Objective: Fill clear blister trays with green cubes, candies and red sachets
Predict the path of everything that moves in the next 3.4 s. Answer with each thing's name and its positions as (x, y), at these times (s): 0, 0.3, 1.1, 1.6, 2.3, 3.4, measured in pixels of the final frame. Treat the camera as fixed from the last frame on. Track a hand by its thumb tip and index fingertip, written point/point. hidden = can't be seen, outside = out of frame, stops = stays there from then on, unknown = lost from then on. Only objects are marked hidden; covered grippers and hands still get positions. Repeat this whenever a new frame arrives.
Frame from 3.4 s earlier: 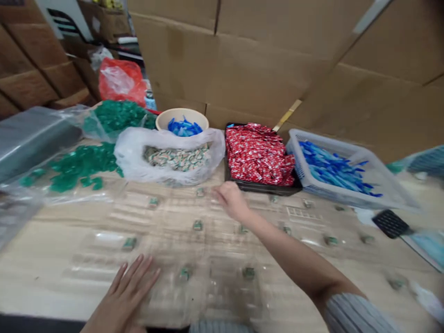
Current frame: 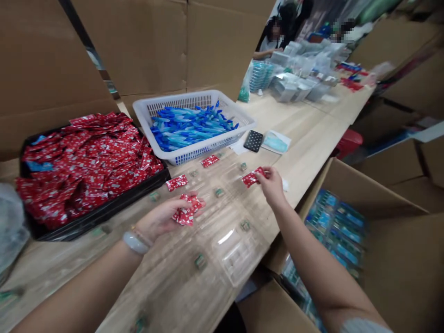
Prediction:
red sachet: (254, 177) (236, 173) stops
red sachet: hidden hidden hidden (230, 207) (260, 200) hidden
small stack of red sachets: (188, 209) (185, 215) (202, 219) (214, 223) (236, 240) (192, 256)
left hand: (194, 206)/(198, 196) (197, 206)/(197, 204) (188, 190)/(186, 189) (217, 215)/(219, 206) (235, 247)/(239, 237) unknown
right hand: (253, 171)/(252, 169) (223, 181)/(225, 177) (195, 221)/(197, 215) (238, 208)/(239, 205) (258, 202)/(257, 198) (107, 176)/(109, 173)

